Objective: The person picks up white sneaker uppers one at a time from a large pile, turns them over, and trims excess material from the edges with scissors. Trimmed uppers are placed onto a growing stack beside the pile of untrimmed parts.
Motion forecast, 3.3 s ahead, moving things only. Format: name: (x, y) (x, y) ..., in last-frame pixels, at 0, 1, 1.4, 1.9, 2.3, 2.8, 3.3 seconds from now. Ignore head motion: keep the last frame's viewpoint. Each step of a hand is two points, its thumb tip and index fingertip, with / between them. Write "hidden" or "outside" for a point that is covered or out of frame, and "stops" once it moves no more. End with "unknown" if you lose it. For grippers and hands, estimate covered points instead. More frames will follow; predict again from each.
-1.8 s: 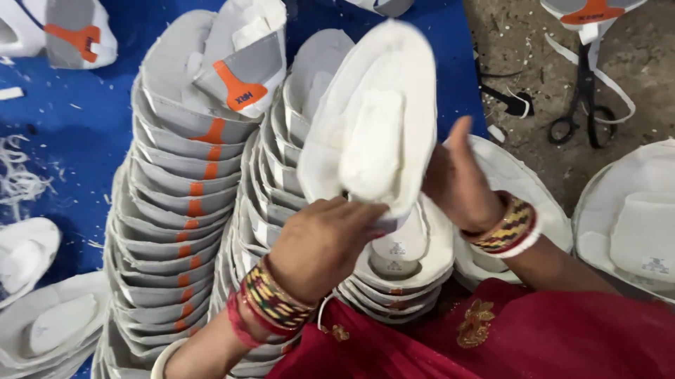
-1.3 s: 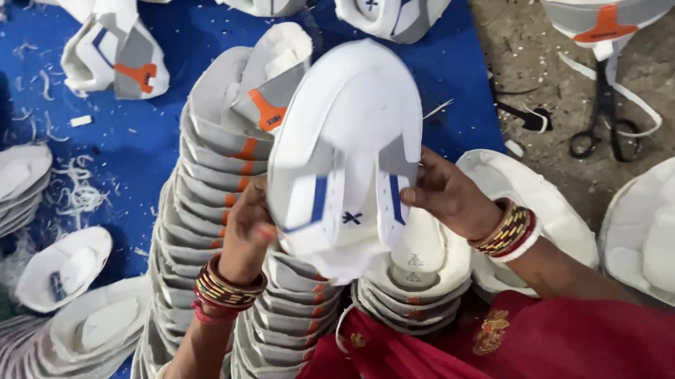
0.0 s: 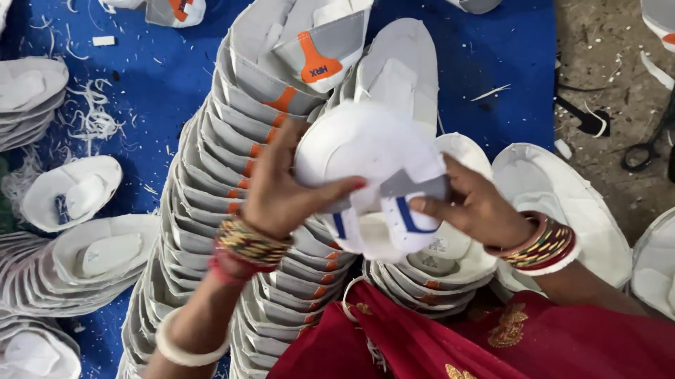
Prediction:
white sneaker upper with grey and blue panels: (369, 177) (396, 144) (381, 171) (371, 164) (341, 176) (353, 177) (384, 141)
left hand: (357, 187)/(337, 138) (332, 174)/(349, 170) (330, 194)/(346, 177) (318, 186)/(332, 175) (263, 147)/(285, 121) (290, 136)/(305, 109) (319, 198)/(329, 166)
right hand: (417, 203)/(410, 160) (327, 67)/outside (330, 79)/(317, 32) (407, 16)/(408, 5) (412, 35)/(408, 41) (398, 188)/(367, 129) (425, 119)/(406, 76)

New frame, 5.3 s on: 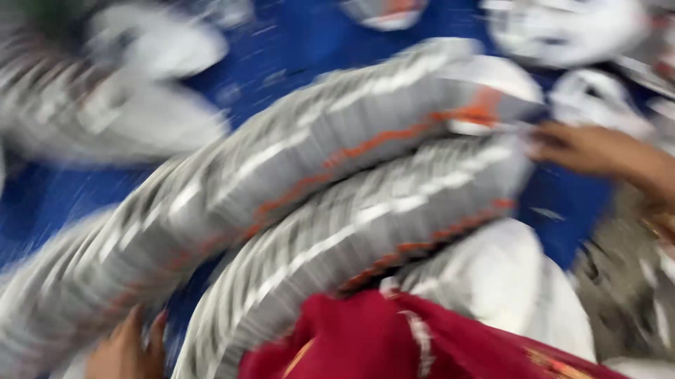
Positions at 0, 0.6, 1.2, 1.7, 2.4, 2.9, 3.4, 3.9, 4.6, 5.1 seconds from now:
white sneaker upper with grey and blue panels: (487, 93) (524, 113) (661, 183) (634, 148) (618, 154) (620, 154) (638, 160) (592, 137) (522, 76) (527, 77)
white sneaker upper with grey and blue panels: (564, 26) (564, 26) (564, 26) (564, 26) (564, 26) (564, 26) (564, 26) (564, 26) (564, 26) (657, 30)
left hand: (170, 312)/(149, 304) (501, 229)/(530, 203) (545, 165)/(563, 175) (558, 222)/(572, 121) (549, 209)/(543, 138) (545, 211)/(543, 136) (624, 249)/(612, 122) (514, 102)/(521, 102) (495, 96)/(493, 89) (495, 96)/(493, 82)
right hand: (538, 158)/(538, 145) (556, 132)/(579, 107) (585, 231)/(592, 211) (655, 225)/(649, 186) (634, 221)/(636, 187) (625, 222)/(635, 187) (576, 245)/(597, 225) (546, 249)/(531, 222) (519, 111)/(512, 97) (627, 58)/(649, 44)

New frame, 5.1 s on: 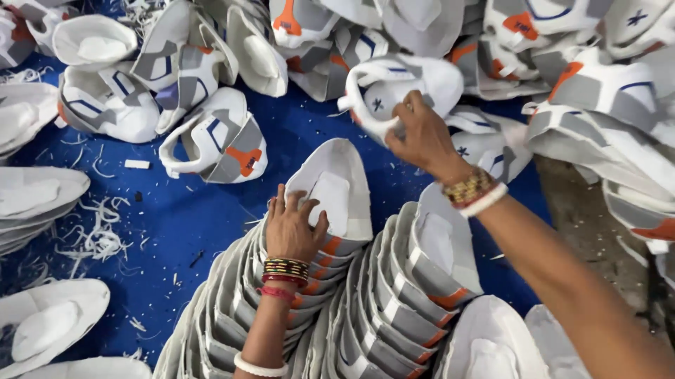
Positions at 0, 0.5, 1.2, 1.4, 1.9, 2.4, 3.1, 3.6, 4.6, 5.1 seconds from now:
white sneaker upper with grey and blue panels: (332, 189) hidden hidden hidden (351, 169) stops
white sneaker upper with grey and blue panels: (403, 93) (372, 223) (371, 235) (371, 236) (376, 241) (377, 242) (385, 263) (404, 202) (464, 211) (464, 211)
white sneaker upper with grey and blue panels: (490, 142) (490, 142) (490, 142) (490, 142) (490, 142) (490, 142) (490, 142) (490, 142) (478, 103) (500, 138)
left hand: (324, 212)/(317, 200) (332, 252)/(309, 198) (350, 287)/(311, 226) (349, 287)/(311, 226) (349, 283)/(308, 225) (349, 284)/(307, 225) (332, 257)/(334, 232) (308, 258)/(318, 224) (383, 284)/(391, 253) (395, 282)/(402, 255)
right hand: (389, 135)/(394, 121) (448, 274)/(460, 221) (430, 266)/(420, 228) (429, 266)/(421, 229) (430, 266)/(421, 232) (431, 267)/(421, 232) (384, 373)/(360, 329) (440, 294)/(416, 275) (460, 108)/(469, 92) (537, 200)/(547, 150)

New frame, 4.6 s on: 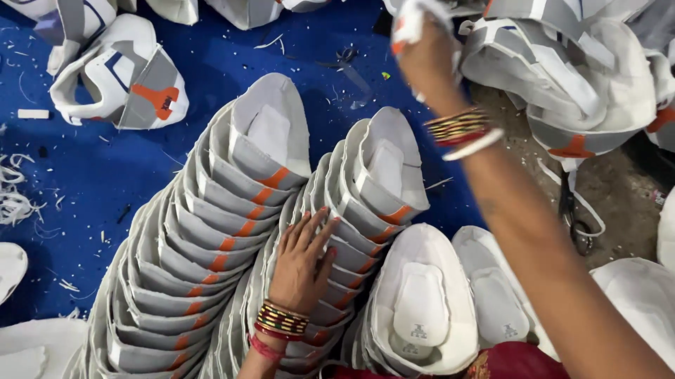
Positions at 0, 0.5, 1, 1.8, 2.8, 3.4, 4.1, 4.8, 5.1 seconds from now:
white sneaker upper with grey and blue panels: (424, 37) (452, 87) (339, 257) (354, 212) (327, 194) (324, 221) (321, 269) (320, 271) (312, 277)
left hand: (330, 250)/(335, 217) (335, 251)/(342, 221) (312, 254)/(297, 232) (283, 251)/(330, 231) (322, 294)/(273, 214) (320, 278)/(263, 212) (329, 286)/(320, 237) (320, 293)/(315, 254) (320, 294)/(315, 257)
right hand: (404, 43)/(413, 23) (475, 150)/(485, 89) (409, 229)/(380, 188) (422, 198)/(403, 172) (415, 230)/(396, 164) (405, 252)/(381, 193) (346, 213)/(359, 185) (360, 193)/(357, 172) (360, 263)/(350, 250)

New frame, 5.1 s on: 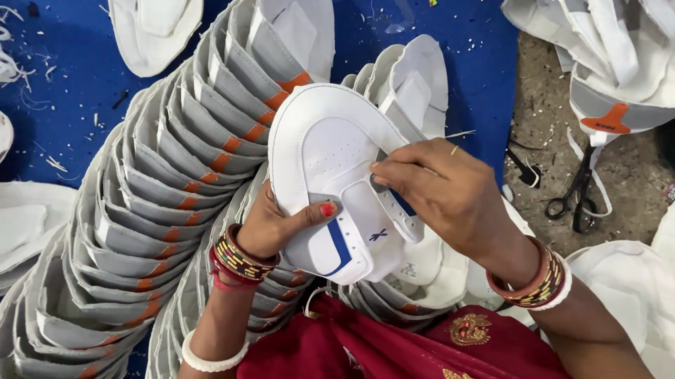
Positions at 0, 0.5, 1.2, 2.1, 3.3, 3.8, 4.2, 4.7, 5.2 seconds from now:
white sneaker upper with grey and blue panels: (343, 181) (334, 179) (315, 204) (341, 219) (342, 208) (352, 207) stops
black scissors: (579, 189) (579, 189) (579, 189) (598, 189) hidden (444, 188) (429, 188) (424, 207) (429, 198)
left hand: (330, 213)/(329, 177) (319, 212)/(318, 176) (283, 193)/(249, 152) (381, 236)/(354, 189) (348, 191)/(355, 183) (356, 179)/(355, 174) (351, 179)/(354, 172) (335, 183)/(348, 152) (357, 192)/(364, 174)
right hand: (386, 185)/(380, 169) (473, 101)/(463, 114) (531, 180)/(538, 173) (538, 205)/(545, 187) unknown

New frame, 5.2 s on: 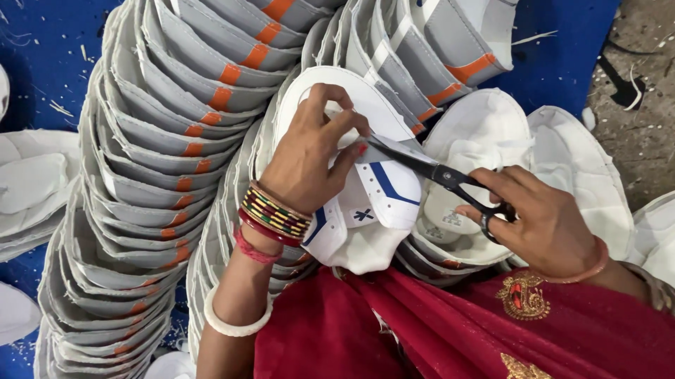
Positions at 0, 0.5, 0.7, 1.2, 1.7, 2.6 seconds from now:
black scissors: (445, 177) (434, 175) (432, 179) (463, 169) (459, 178) (433, 183)
left hand: (355, 152)/(361, 129) (352, 135)/(354, 128) (347, 132)/(350, 123) (321, 130)/(334, 125) (328, 155)/(345, 141) (331, 162)/(346, 137)
right hand: (467, 219)/(479, 200) (471, 211)/(465, 178) (462, 219)/(451, 187) (470, 216)/(476, 181) (477, 213)/(483, 172) (489, 216)/(465, 171)

